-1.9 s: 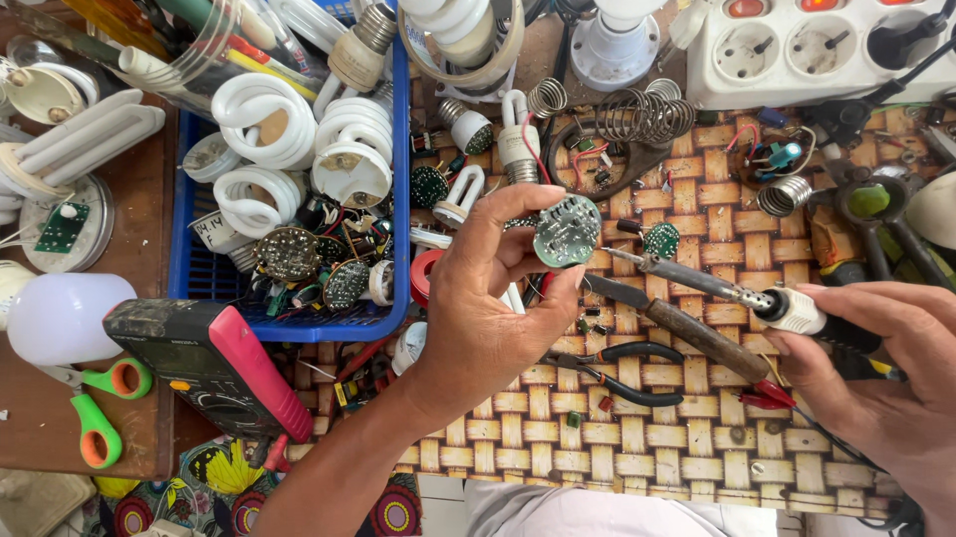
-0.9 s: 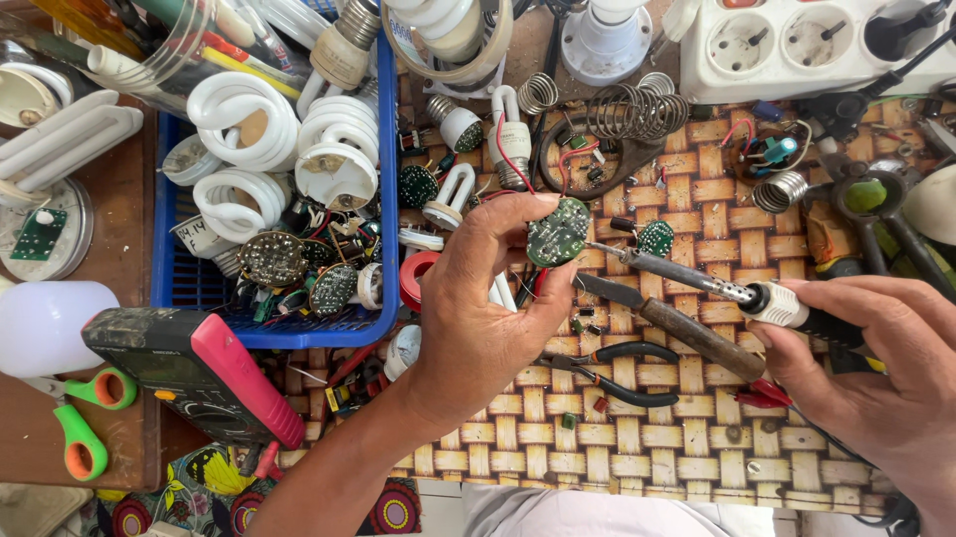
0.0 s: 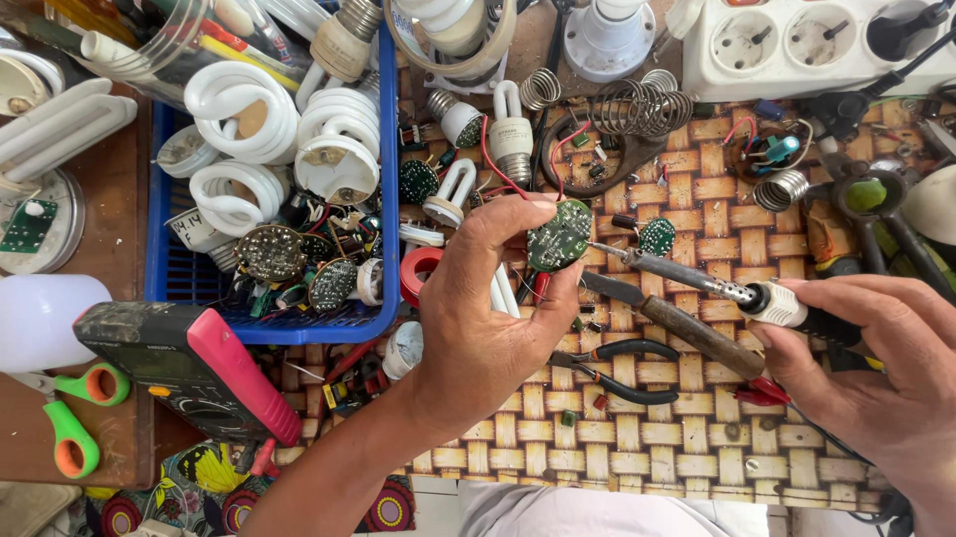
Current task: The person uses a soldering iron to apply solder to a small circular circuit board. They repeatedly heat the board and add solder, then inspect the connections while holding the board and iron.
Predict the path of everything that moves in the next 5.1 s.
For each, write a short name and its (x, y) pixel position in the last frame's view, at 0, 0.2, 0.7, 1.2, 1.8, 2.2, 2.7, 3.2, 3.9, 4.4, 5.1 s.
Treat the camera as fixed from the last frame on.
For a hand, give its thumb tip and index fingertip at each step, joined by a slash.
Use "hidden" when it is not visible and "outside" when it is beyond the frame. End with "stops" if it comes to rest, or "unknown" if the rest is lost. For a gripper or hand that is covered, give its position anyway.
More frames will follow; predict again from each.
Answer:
round green circuit board with red wires: (560, 236) (562, 237) (564, 240) (569, 247) (572, 254) (570, 253) (570, 253) (573, 254) (574, 264) (572, 262) (576, 255)
left hand: (571, 268)/(542, 214) (574, 265)/(544, 214) (579, 268)/(545, 216) (582, 269)/(562, 217) (586, 275)/(558, 225) (587, 275)/(555, 229) (593, 280)/(551, 228) (598, 285)/(553, 235) (597, 284)/(543, 252) (593, 278)/(548, 251) (597, 282)/(558, 245)
right hand: (764, 325)/(799, 288) (765, 324)/(803, 288) (761, 323)/(798, 282) (763, 322)/(796, 287) (765, 330)/(790, 292) (770, 328)/(794, 294) (765, 328)/(800, 291) (767, 324)/(801, 292) (777, 324)/(825, 292) (775, 322)/(816, 292) (779, 323)/(824, 289)

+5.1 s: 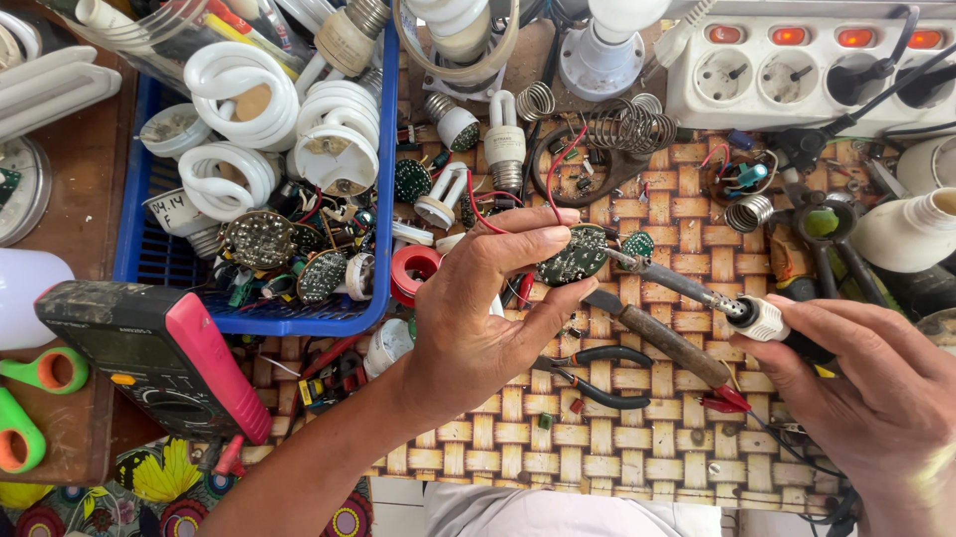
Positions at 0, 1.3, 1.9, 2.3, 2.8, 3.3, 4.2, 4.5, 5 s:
left hand: (589, 282)/(557, 244) (580, 271)/(563, 224) (576, 269)/(563, 223) (581, 271)/(568, 228) stops

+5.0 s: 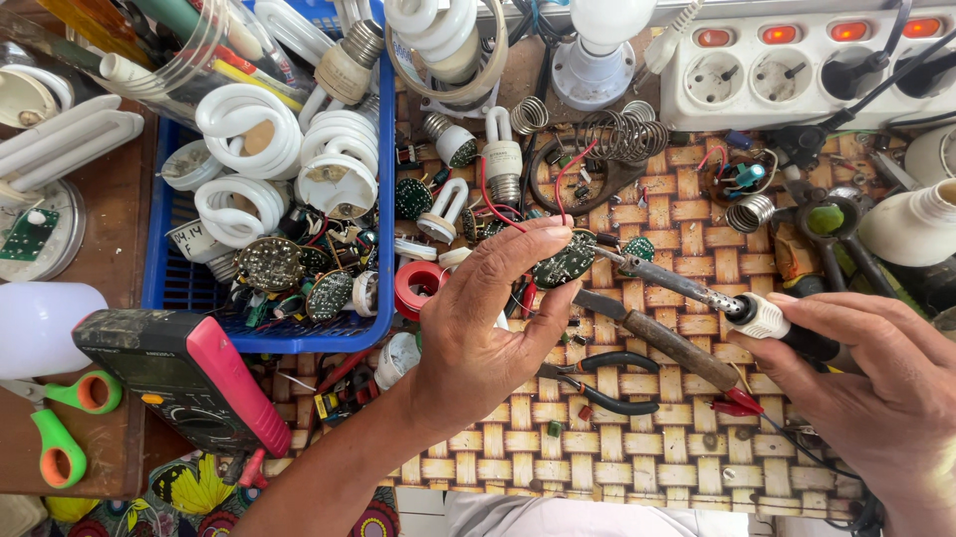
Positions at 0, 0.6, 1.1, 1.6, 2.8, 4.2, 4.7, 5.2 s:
soldering iron with black and white handle: (732, 306) (730, 306) (731, 310) (762, 316) (733, 311) (731, 309) (738, 317) (727, 317)
right hand: (744, 332)/(790, 302) (745, 336)/(787, 300) (745, 336)/(786, 308) (769, 349)/(815, 313) (741, 344)/(785, 307) (744, 339)/(786, 306) (744, 347)/(789, 306) (737, 349)/(776, 307)

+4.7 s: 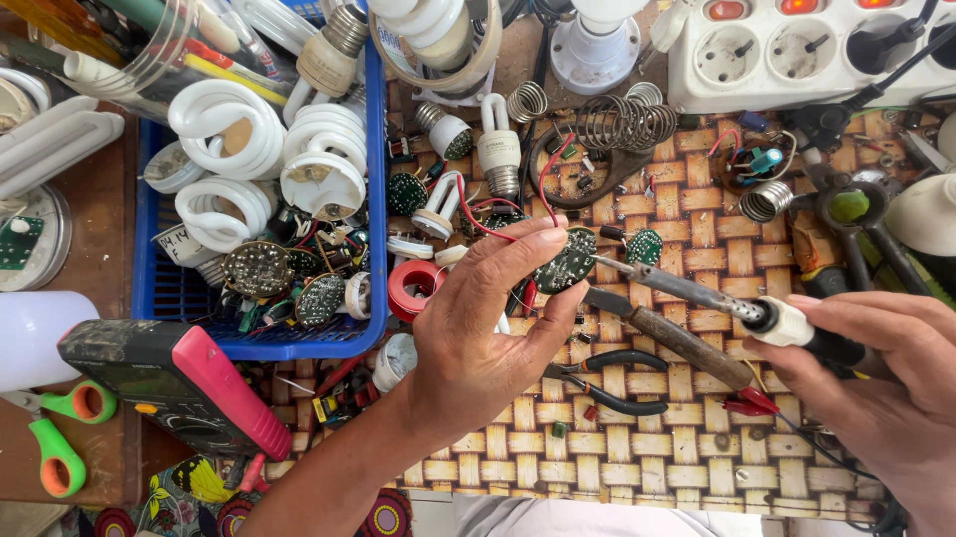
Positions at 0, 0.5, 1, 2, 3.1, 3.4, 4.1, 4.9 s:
round green circuit board with red wires: (566, 261) (563, 260) (566, 267) (568, 271) (568, 270) (572, 273) (568, 269) (539, 233)
soldering iron with black and white handle: (753, 313) (742, 313) (740, 310) (736, 314) (733, 321) (730, 322) (718, 317) (755, 261)
left hand: (576, 282)/(559, 245) (581, 282)/(545, 244) (592, 294)/(543, 254) (594, 296)/(538, 262) (596, 295)/(537, 263) (598, 300)/(541, 266) (599, 292)/(542, 265) (566, 254)/(513, 215)
right hand: (760, 344)/(809, 302) (753, 347)/(795, 303) (747, 348)/(792, 303) (747, 353)/(795, 301) (747, 358)/(795, 307) (741, 361)/(792, 314) (728, 343)/(772, 314) (775, 293)/(815, 266)

